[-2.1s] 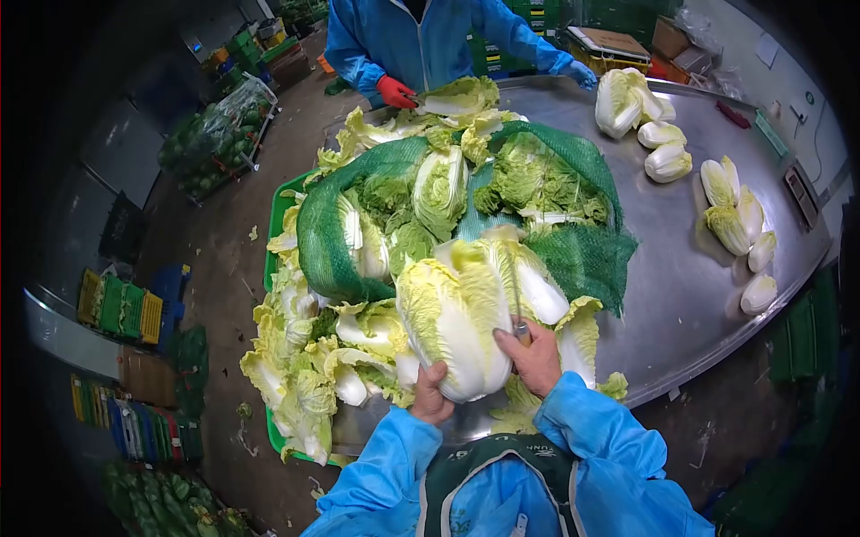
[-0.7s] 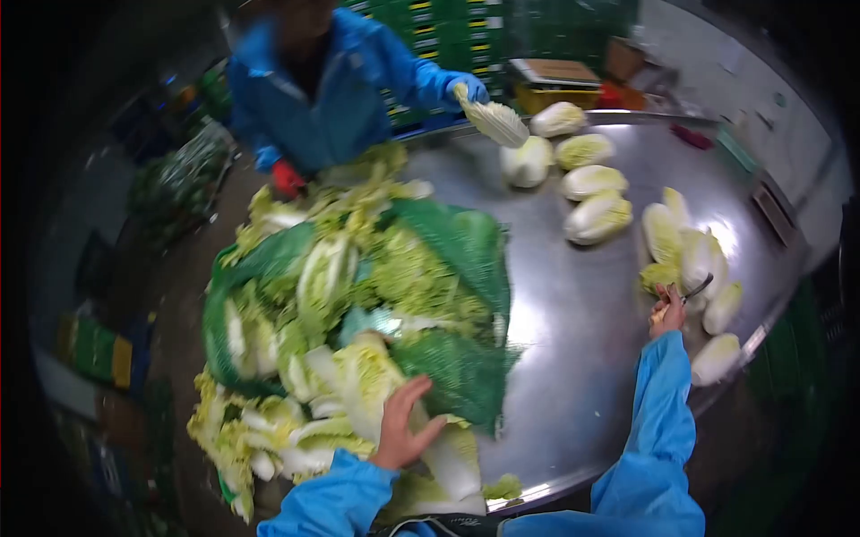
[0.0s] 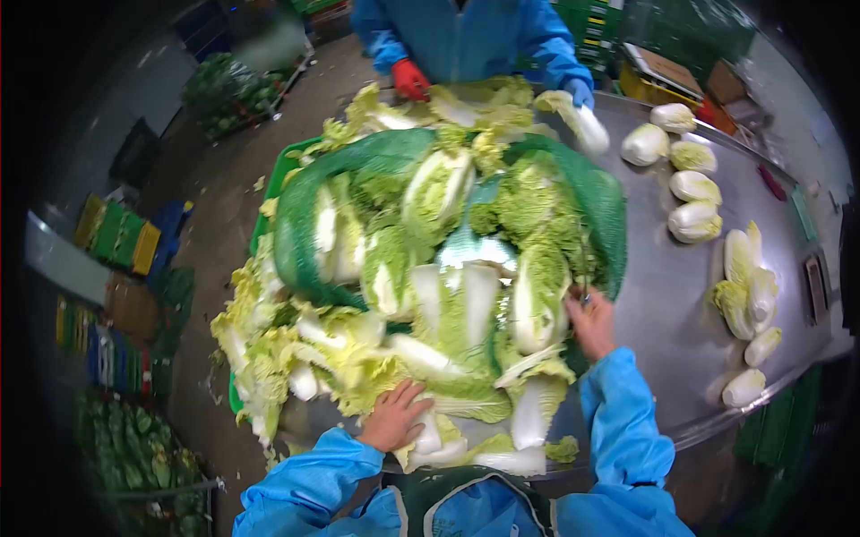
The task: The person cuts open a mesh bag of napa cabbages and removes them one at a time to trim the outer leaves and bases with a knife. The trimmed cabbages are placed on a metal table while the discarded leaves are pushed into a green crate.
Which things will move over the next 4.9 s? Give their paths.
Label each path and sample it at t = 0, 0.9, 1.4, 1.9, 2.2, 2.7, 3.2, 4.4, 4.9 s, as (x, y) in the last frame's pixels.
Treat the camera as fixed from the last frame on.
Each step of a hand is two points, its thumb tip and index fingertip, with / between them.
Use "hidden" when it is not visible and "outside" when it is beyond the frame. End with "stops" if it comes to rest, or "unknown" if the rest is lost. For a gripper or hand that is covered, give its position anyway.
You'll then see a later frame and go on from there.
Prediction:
knife: (585, 279) (510, 413) (578, 370) (454, 393) (437, 383) (447, 377) (425, 358) (454, 360) (468, 340)
small leafy napa cabbage: (540, 293) (495, 370) (488, 395) (409, 396) (406, 392) (404, 388) (383, 379) (368, 363) (397, 376)
bunch of loose cabbage leaves: (376, 376) (241, 312) hidden hidden hidden hidden hidden hidden hidden
left hand: (421, 427)/(432, 400) (248, 304)/(240, 290) (465, 417)/(465, 364) (389, 430)/(373, 380) (393, 428)/(375, 375) (384, 422)/(372, 371) (388, 420)/(351, 359) (311, 385)/(328, 358) (368, 413)/(408, 381)
right hand: (565, 302)/(569, 295) (506, 419)/(503, 399) (555, 394)/(554, 391) (456, 422)/(469, 416) (445, 412)/(456, 407) (453, 398)/(460, 391) (400, 399)/(417, 365) (433, 394)/(442, 377) (436, 374)/(443, 356)

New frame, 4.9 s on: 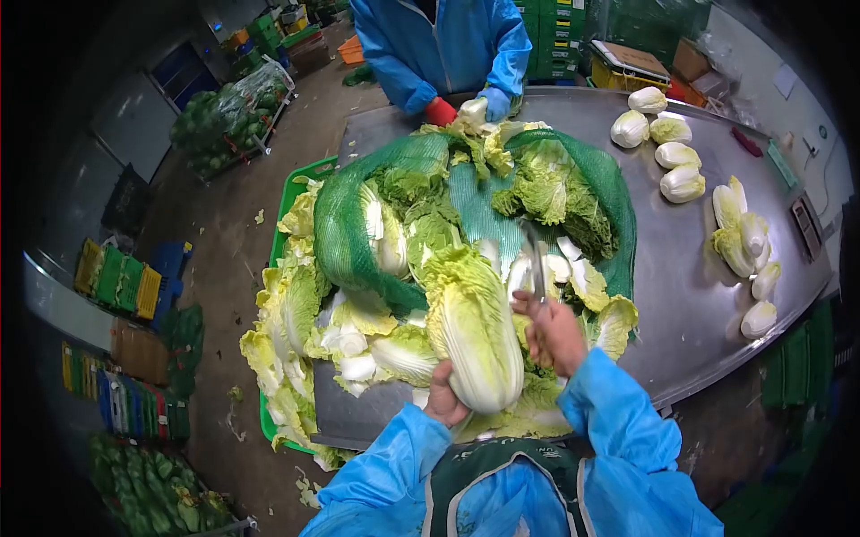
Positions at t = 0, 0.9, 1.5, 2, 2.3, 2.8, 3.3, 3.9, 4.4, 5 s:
knife: (537, 275) (506, 296) (541, 292) (512, 290) (519, 299) (526, 282) (576, 282) (612, 300) (618, 245) (621, 199)
small leafy napa cabbage: (474, 329) (464, 322) (438, 317) (463, 312) (457, 316) (441, 295) (461, 306) (524, 289) (778, 247) (769, 274)
left hand: (457, 366)/(480, 339) (444, 341)/(447, 320) (414, 340)/(442, 312) (483, 336)/(443, 299) (478, 339)/(447, 308) (455, 324)/(467, 292) (440, 325)/(461, 294) (517, 294)/(532, 279) (600, 264)/(590, 247) (545, 202)/(536, 211)
right hand: (520, 305)/(513, 302) (489, 337)/(495, 344) (517, 325)/(519, 323) (494, 325)/(501, 307) (506, 318)/(513, 311) (501, 314)/(497, 312) (552, 304)/(549, 294) (602, 319)/(590, 307) (778, 257)/(771, 256) (608, 225)/(608, 219)

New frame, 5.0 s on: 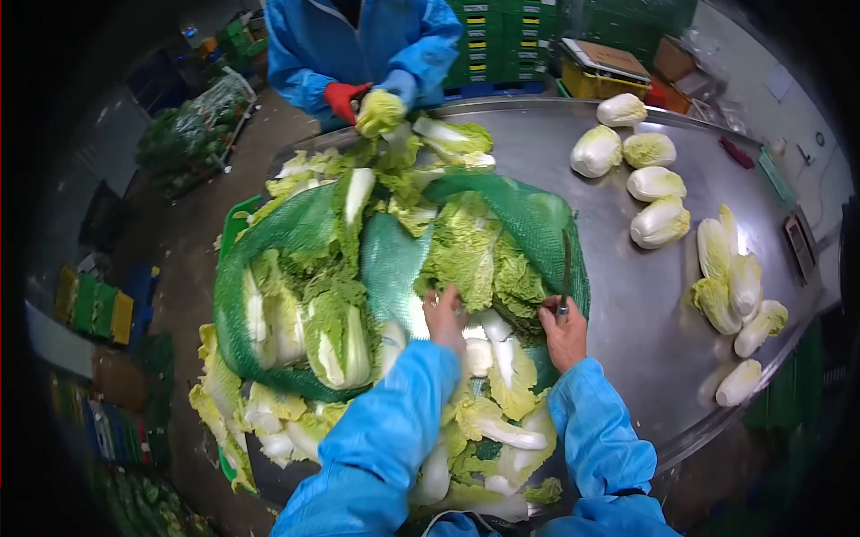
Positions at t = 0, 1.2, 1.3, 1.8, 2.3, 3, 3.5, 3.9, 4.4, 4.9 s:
knife: (564, 275) (491, 316) (481, 310) (488, 446) (457, 478) (454, 461) (452, 450) (449, 493) (388, 489) (341, 433)
large leafy napa cabbage: (517, 285) (409, 396) (414, 393) (389, 475) (414, 469) (407, 463) (395, 460) (373, 482) (335, 491) (330, 475)
large cabbage base slice: hidden hidden hidden hidden hidden hidden (458, 423) (430, 426) (495, 382) (495, 382)
left hand: (460, 280)/(454, 284) (399, 422)/(370, 375) (403, 425)/(367, 373) (369, 513)/(357, 476) (390, 509)/(378, 465) (376, 502)/(370, 458) (371, 492)/(359, 451) (357, 527)/(318, 468) (306, 484)/(300, 454) (303, 485)/(295, 454)
right hand: (541, 314)/(544, 303) (471, 352)/(476, 331) (463, 332)/(464, 319) (474, 483)/(476, 464) (469, 509)/(480, 502) (467, 484)/(473, 475) (456, 477)/(453, 467) (435, 511)/(429, 483) (376, 498)/(391, 477) (338, 475)/(360, 447)

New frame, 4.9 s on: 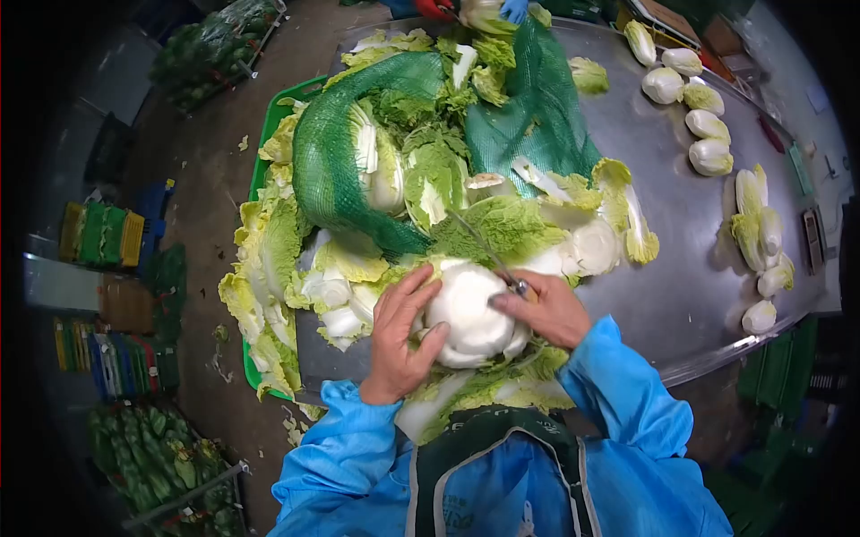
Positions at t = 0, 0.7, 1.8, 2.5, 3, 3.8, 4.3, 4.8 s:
knife: (494, 258) (511, 282) (502, 297) (559, 257) (540, 266) (526, 237) (541, 222) (540, 218)
large leafy napa cabbage: (470, 315) (452, 348) (449, 305) (447, 303) (487, 290) (481, 286) (466, 319) (486, 351)
left hand: (445, 328)/(439, 284) (465, 367)/(429, 316) (456, 349)/(423, 313) (424, 340)/(449, 316) (488, 325)/(477, 302) (501, 313)/(451, 291) (465, 342)/(450, 312) (465, 371)/(477, 338)
right hand: (495, 305)/(503, 280) (478, 304)/(487, 265) (487, 324)/(501, 292) (536, 290)/(545, 282) (526, 304)/(532, 286) (525, 263)/(534, 271) (548, 259)/(558, 251) (530, 254)/(541, 236)

